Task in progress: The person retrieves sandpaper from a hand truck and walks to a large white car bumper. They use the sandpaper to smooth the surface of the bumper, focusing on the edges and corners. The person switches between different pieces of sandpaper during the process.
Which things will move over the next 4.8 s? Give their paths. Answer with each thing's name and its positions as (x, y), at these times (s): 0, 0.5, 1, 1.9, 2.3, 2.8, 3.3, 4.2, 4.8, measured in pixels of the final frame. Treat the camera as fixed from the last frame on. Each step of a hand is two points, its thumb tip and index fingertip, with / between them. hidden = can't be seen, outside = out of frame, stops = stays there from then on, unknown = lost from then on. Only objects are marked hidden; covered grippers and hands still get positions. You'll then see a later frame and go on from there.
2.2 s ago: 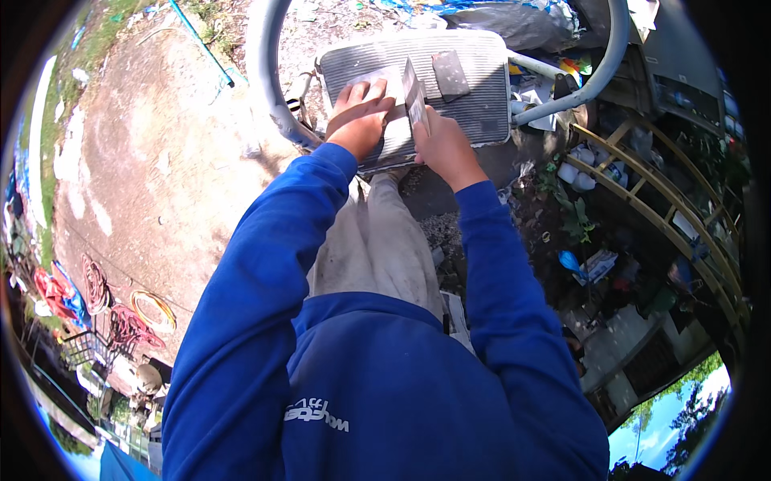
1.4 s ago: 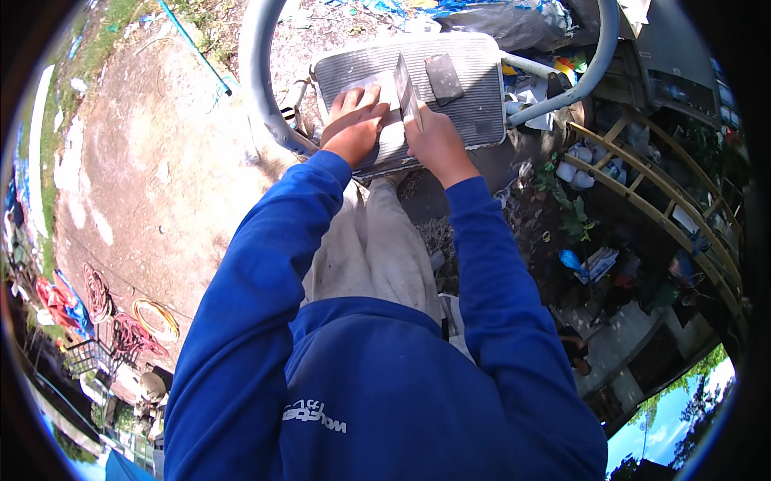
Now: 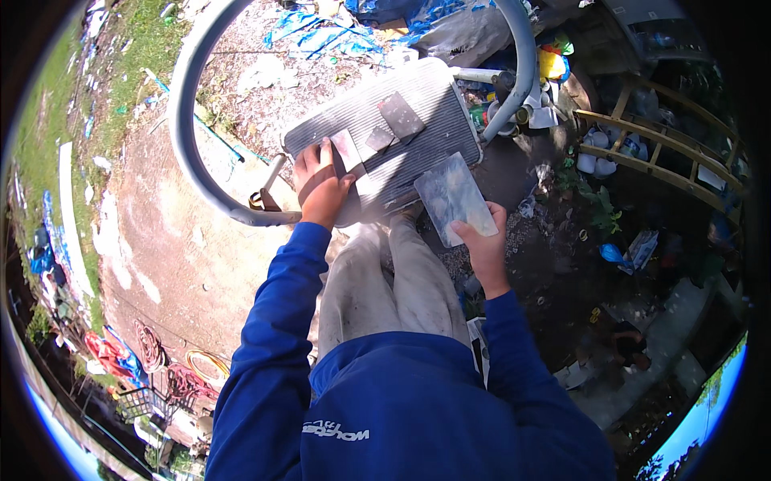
long dark metal putty spreader: (454, 198) (467, 232) (503, 256) (513, 278) (516, 278) (522, 314) (482, 387) (538, 340) (619, 283)
pale metal putty spreader: (337, 154) (388, 179) (444, 209) (462, 226) (468, 235) (500, 258) (498, 326) (550, 308) (624, 249)
small dark sanding block: hidden (352, 158) (353, 156) (421, 219) (389, 180) (363, 150) (346, 103) (414, 191) (608, 174)
left hand: (348, 176)/(326, 141) (361, 188)/(364, 183) (375, 176)/(363, 156) (410, 212)/(405, 198) (377, 170)/(363, 160) (359, 145)/(367, 142) (355, 105)/(352, 105) (434, 195)/(418, 188) (618, 184)/(605, 167)
right hand: (459, 219)/(475, 209) (496, 192)/(490, 198) (461, 211)/(460, 211) (478, 225)/(479, 225) (483, 234)/(479, 231) (513, 262)/(510, 259) (509, 334)/(507, 322) (557, 318)/(555, 312) (629, 256)/(625, 251)

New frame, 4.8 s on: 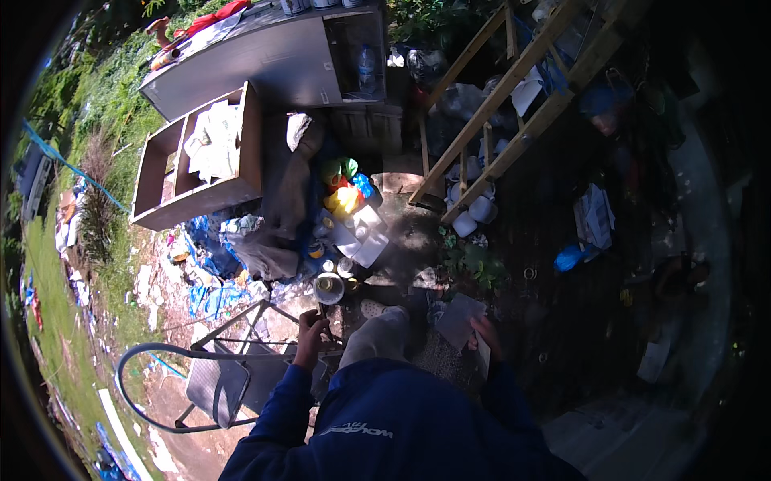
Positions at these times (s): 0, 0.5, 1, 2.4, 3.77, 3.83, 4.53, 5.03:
long dark metal putty spreader: (482, 355) (480, 255) (469, 168) (345, 132) outside outside hidden hidden
pale metal putty spreader: (460, 320) (508, 320) (432, 163) (316, 168) outside outside outside outside
small dark sanding block: (318, 317) (266, 195) (274, 51) (399, 314) outside outside outside hidden
left hand: (323, 321)/(316, 312) (270, 198)/(268, 196) (284, 51)/(273, 56) (396, 314)/(386, 309) outside outside outside unknown
right hand: (472, 321)/(468, 317) (498, 298)/(495, 300) (440, 157)/(439, 159) (311, 158)/(311, 165) outside outside outside outside

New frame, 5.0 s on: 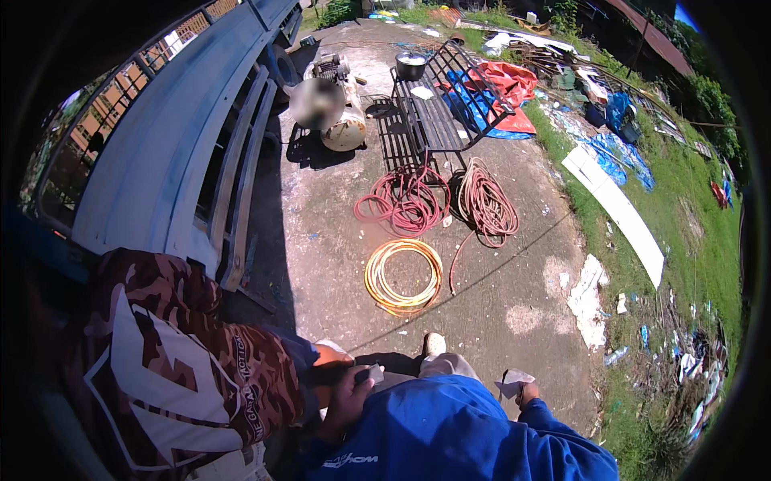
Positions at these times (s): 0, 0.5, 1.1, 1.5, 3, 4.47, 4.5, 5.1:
long dark metal putty spreader: hidden hidden hidden (302, 94) (304, 49) (340, 13) (337, 11) (352, 21)
pale metal putty spreader: (516, 382) (320, 177) (374, 163) (287, 95) (305, 50) (337, 14) (334, 12) (349, 24)
small dark sanding block: (366, 376) (317, 245) (239, 145) (238, 91) (275, 45) (302, 27) (303, 27) (302, 18)
left hand: (369, 382)/(369, 370) (335, 265)/(334, 259) (248, 166)/(247, 165) (242, 106)/(243, 106) (276, 52)/(277, 53) (303, 32)/(303, 33) (303, 31)/(303, 33) (302, 21)/(302, 23)
right hand: (521, 380)/(520, 383) (327, 171)/(323, 171) (380, 159)/(382, 162) (292, 90)/(291, 93) (308, 48)/(307, 49) (338, 13)/(338, 13) (336, 11)/(336, 11) (351, 22)/(351, 22)

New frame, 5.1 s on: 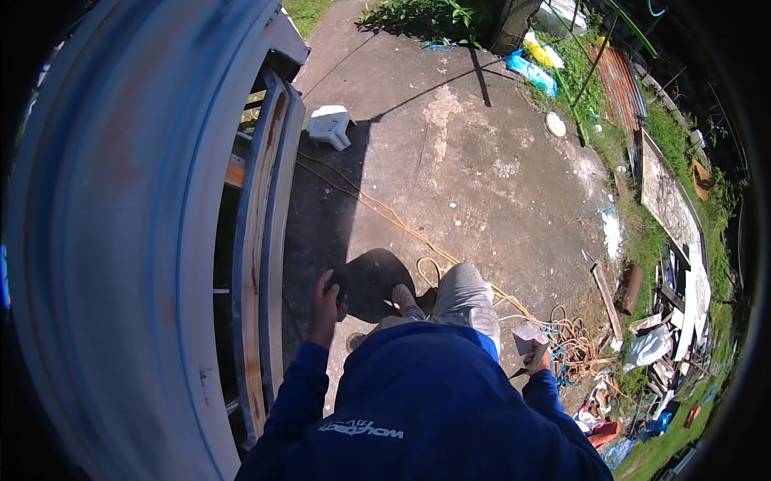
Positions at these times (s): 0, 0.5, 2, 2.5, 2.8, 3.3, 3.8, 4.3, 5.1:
long dark metal putty spreader: (538, 352) (578, 199) (428, 5) (399, 2) (393, 4) (386, 8) outside (284, 2) (244, 24)
pale metal putty spreader: (528, 337) (556, 185) (401, 14) (369, 20) (362, 26) (363, 3) outside outside (224, 33)
small dark sanding block: (336, 289) (306, 126) (254, 165) (252, 169) (252, 169) hidden hidden hidden hidden
left hand: (336, 286)/(334, 275) (305, 139)/(301, 143) (254, 192)/(257, 193) (299, 163)/(303, 172) (350, 37)/(360, 38) (375, 6)/(380, 10) outside (274, 5)/(276, 7) (242, 25)/(241, 29)
right hand: (536, 340)/(535, 345) (564, 183)/(567, 187) (404, 7)/(406, 7) (368, 12)/(368, 16) (359, 17)/(358, 24) outside/(369, 0) outside outside (226, 27)/(225, 30)

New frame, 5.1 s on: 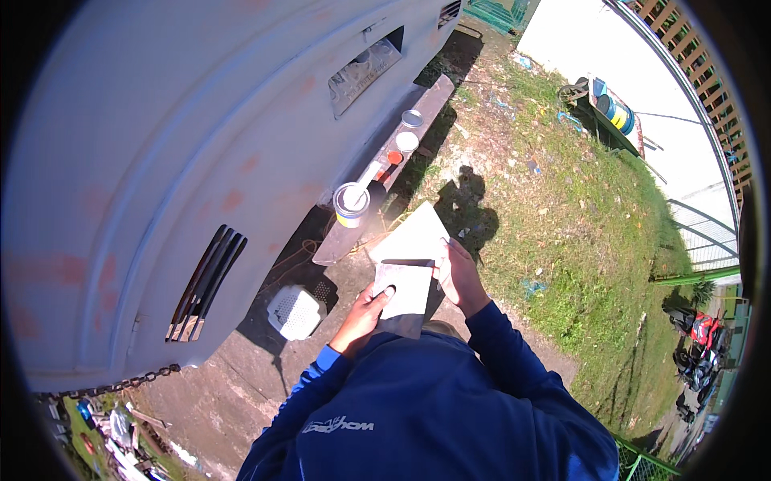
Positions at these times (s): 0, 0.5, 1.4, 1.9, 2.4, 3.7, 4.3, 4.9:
long dark metal putty spreader: (402, 296) (367, 274) (384, 232) (380, 240) (352, 263) (346, 222) (354, 215) (348, 213)
pale metal putty spreader: (413, 236) (357, 241) (389, 214) (387, 217) (318, 256) (314, 227) (314, 216) (305, 219)
flat putty mixing stick: (365, 180) (365, 180) (357, 178) (366, 184) (370, 174) (370, 156) (375, 178) (377, 183)
left hand: (390, 291)/(395, 281) (360, 271)/(364, 269) (384, 238)/(376, 237) (382, 238)/(375, 236) (342, 268)/(342, 266) (330, 231)/(340, 226) (341, 227)/(343, 221) (330, 229)/(330, 216)
right hand: (443, 243)/(434, 239) (401, 211)/(395, 218) (361, 171)/(360, 172) (369, 175)/(368, 178) (385, 151)/(384, 153) (387, 129)/(385, 132) (382, 143)/(379, 147) (409, 171)/(384, 172)

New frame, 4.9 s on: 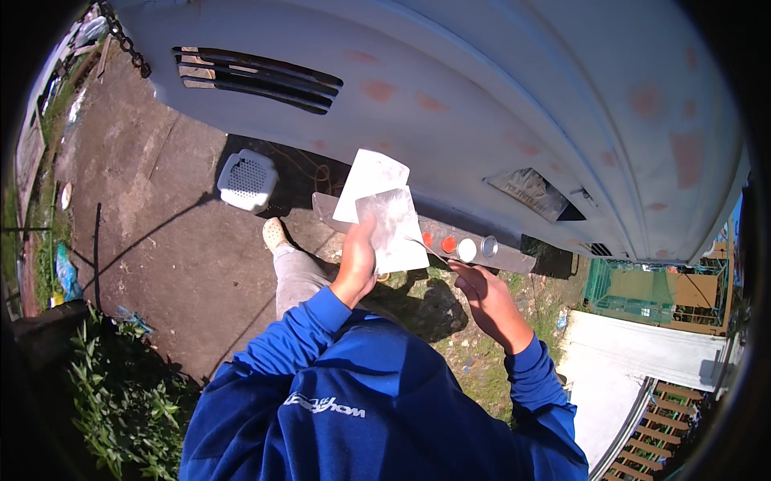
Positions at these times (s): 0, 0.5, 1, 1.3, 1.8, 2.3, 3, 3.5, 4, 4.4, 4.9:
long dark metal putty spreader: (393, 230) (391, 253) (351, 235) (334, 249) (321, 263) (308, 285) (374, 231) (385, 234) (387, 262) (385, 254) (345, 259)
pale metal putty spreader: (371, 180) (387, 198) (339, 185) (324, 196) (316, 206) (298, 234) (361, 190) (373, 188) (376, 213) (370, 205) (331, 211)
flat putty mixing stick: (443, 260) (446, 255) (440, 234) (414, 232) (409, 232) (406, 225) (442, 230) (439, 240) (432, 261) (425, 257) (419, 232)
left hand: (369, 215)/(382, 208) (375, 230)/(393, 231) (336, 219)/(345, 218) (316, 235)/(322, 231) (305, 248)/(311, 242) (291, 271)/(298, 268) (362, 217)/(366, 226) (367, 220)/(377, 219) (365, 244)/(384, 240) (365, 239)/(378, 237) (327, 247)/(335, 243)
right hand: (464, 289)/(457, 263) (492, 276)/(470, 260) (470, 250)/(464, 246) (426, 234)/(420, 235) (418, 237)/(416, 237) (416, 226)/(416, 227) (475, 238)/(470, 238) (480, 244)/(470, 245) (478, 278)/(456, 265) (482, 270)/(461, 257) (433, 237)/(428, 234)

